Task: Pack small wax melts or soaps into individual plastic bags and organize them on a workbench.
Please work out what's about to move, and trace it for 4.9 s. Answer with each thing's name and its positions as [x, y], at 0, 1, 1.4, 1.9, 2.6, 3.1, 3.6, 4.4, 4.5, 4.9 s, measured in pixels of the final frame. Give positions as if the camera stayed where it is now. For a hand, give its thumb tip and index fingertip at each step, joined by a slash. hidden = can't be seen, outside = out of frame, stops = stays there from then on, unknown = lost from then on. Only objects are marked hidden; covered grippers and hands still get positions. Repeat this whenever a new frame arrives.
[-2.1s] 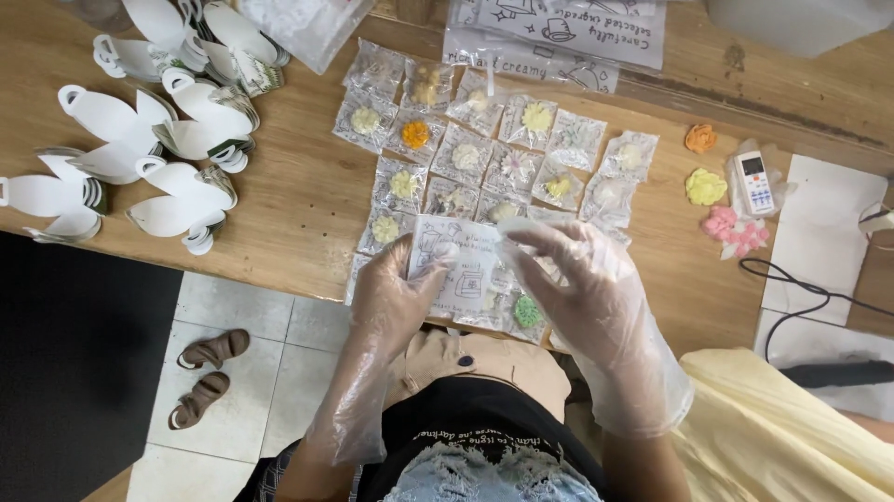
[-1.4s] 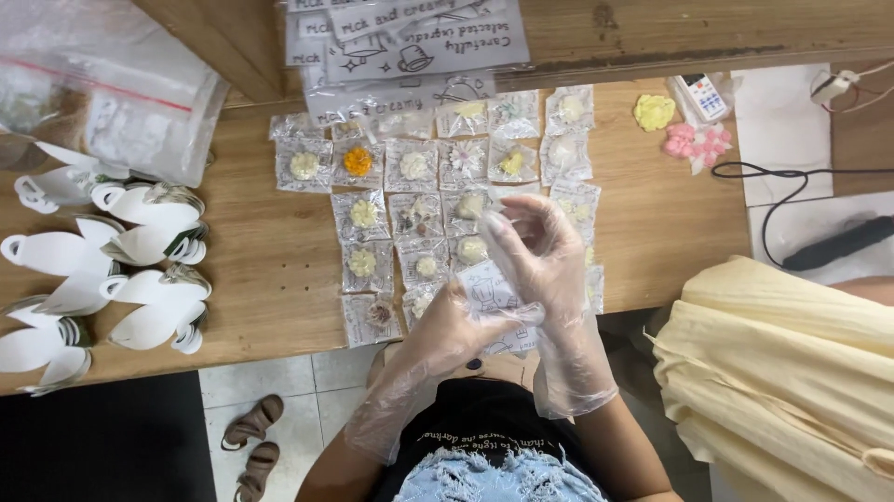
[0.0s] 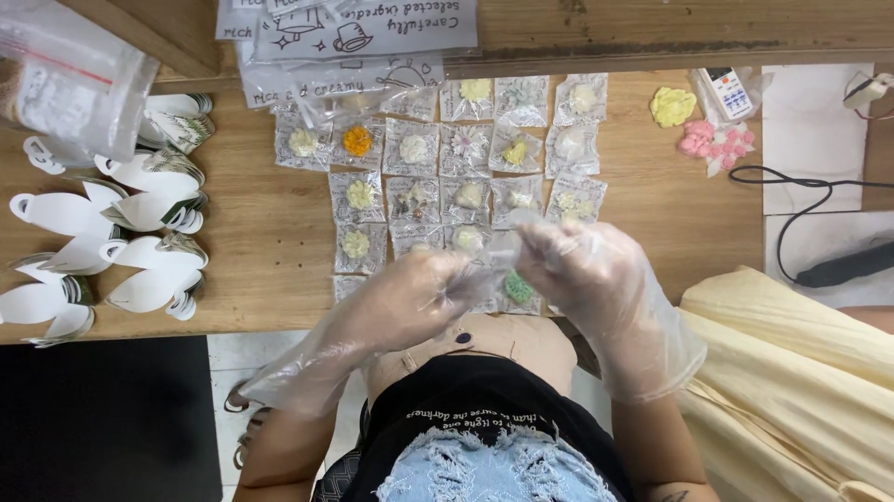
small printed plastic bag: [489, 268] [482, 231] [479, 232] [476, 242] [472, 235] [481, 239] [503, 211] [469, 189] [467, 183] [462, 178]
left hand: [480, 291]/[480, 273] [466, 251]/[460, 211] [445, 236]/[449, 217] [438, 245]/[434, 233] [422, 227]/[422, 216] [432, 228]/[431, 223] [464, 232]/[417, 178] [479, 203]/[454, 171] [479, 198]/[456, 167] [462, 194]/[438, 160]
right hand: [515, 258]/[517, 230] [537, 220]/[536, 216] [541, 239]/[537, 215] [522, 249]/[525, 225] [534, 242]/[534, 230] [515, 251]/[517, 217] [521, 233]/[528, 209] [473, 239]/[479, 223] [470, 240]/[475, 224] [476, 228]/[484, 216]

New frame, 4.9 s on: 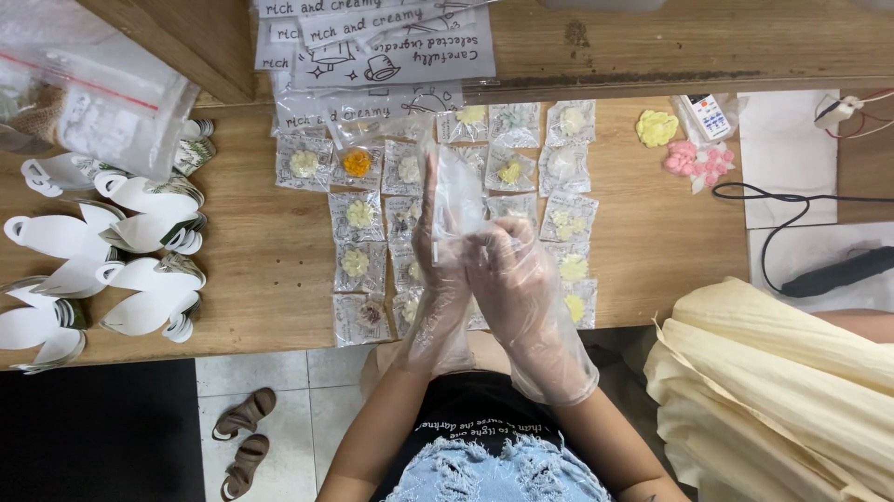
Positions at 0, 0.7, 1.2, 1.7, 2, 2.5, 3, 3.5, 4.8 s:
small printed plastic bag: [458, 199] [485, 204] [498, 216] [506, 214] [511, 204] [514, 216] [516, 226] [430, 262] [362, 215]
pink wax figure: [680, 158] [680, 158] [680, 158] [680, 158] [680, 158] [680, 158] [680, 158] [680, 158] [559, 244]
left hand: [458, 214]/[434, 183] [484, 225]/[458, 173] [459, 193]/[490, 179] [471, 187]/[502, 165] [480, 181]/[500, 156] [486, 195]/[497, 176] [484, 204]/[494, 192] [402, 245]/[428, 233] [313, 207]/[365, 179]
right hand: [474, 246]/[482, 234] [515, 213]/[527, 203] [513, 231]/[524, 215] [524, 231]/[533, 214] [534, 217]/[570, 180] [546, 226]/[555, 206] [539, 253]/[539, 212] [600, 204]/[612, 188] [582, 235]/[540, 209]

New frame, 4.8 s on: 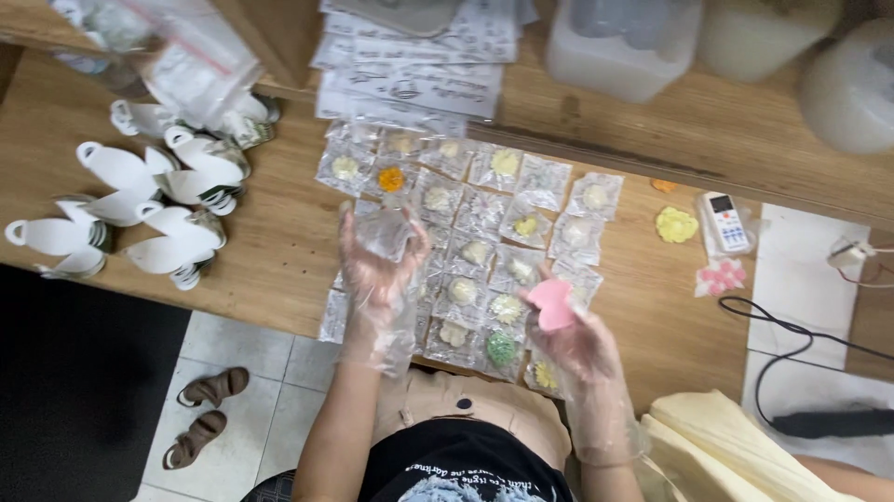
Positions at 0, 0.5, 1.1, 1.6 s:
small printed plastic bag: [381, 231] [368, 230] [365, 226] [340, 227]
pink wax figure: [552, 303] [414, 311] [362, 293] [369, 276]
left hand: [340, 214]/[392, 201] [324, 209]/[383, 200] [310, 196]/[355, 186] [280, 193]/[329, 180]
right hand: [573, 300]/[543, 266] [440, 282]/[431, 286] [365, 312]/[385, 268] [369, 307]/[389, 246]

